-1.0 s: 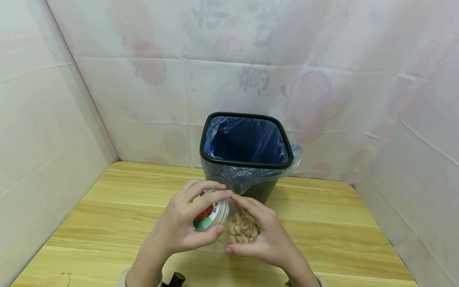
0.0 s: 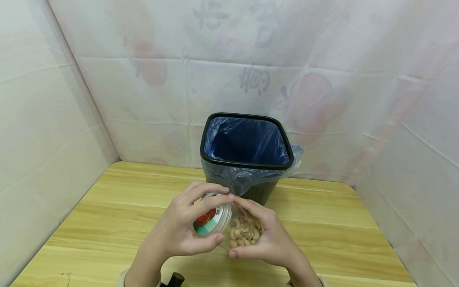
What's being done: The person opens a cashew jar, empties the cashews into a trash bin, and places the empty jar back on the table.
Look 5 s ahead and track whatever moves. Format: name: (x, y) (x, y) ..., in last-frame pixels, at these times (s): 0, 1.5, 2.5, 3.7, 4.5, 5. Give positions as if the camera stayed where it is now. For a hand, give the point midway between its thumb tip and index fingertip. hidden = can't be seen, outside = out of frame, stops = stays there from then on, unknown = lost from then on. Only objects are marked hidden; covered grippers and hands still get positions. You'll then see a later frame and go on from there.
left hand: (235, 219) (235, 217) (237, 217) (233, 208) (234, 212) (234, 208)

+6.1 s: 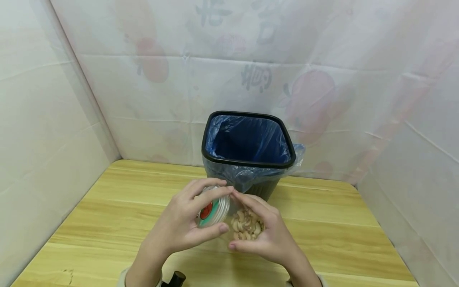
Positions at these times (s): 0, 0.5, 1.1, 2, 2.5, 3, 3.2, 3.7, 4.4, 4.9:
clear plastic jar: (235, 220) (237, 220) (237, 221) (238, 219) (238, 220) (238, 218) (238, 217) (238, 215) (238, 211) (238, 211)
round jar lid with colorful label: (210, 210) (212, 210) (212, 211) (213, 210) (213, 212) (211, 209) (211, 208) (203, 204) (188, 194) (184, 189)
bunch of cashews: (246, 225) (248, 226) (248, 227) (249, 226) (249, 226) (249, 225) (249, 224) (250, 223) (255, 220) (255, 220)
left hand: (237, 208) (237, 214) (235, 215) (235, 217) (237, 219) (235, 213) (235, 212) (229, 205) (212, 192) (206, 186)
right hand: (238, 219) (240, 221) (241, 222) (242, 221) (242, 222) (241, 220) (240, 220) (243, 218) (248, 215) (249, 215)

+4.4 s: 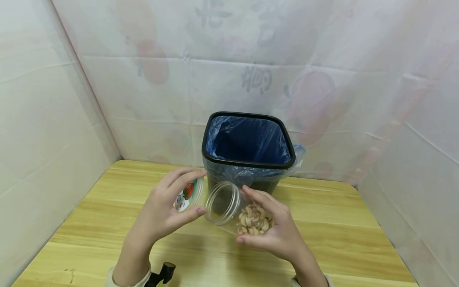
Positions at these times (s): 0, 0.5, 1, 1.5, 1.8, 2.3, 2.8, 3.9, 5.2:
left hand: (212, 192) (207, 186) (207, 184) (208, 182) (208, 183) (208, 185) (206, 186) (202, 190) (198, 196)

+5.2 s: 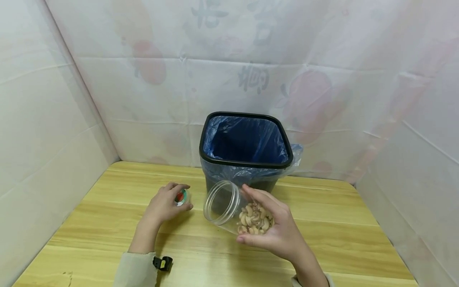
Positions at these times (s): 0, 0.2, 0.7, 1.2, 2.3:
left hand: (196, 197) (195, 199) (195, 206) (194, 208) (205, 180)

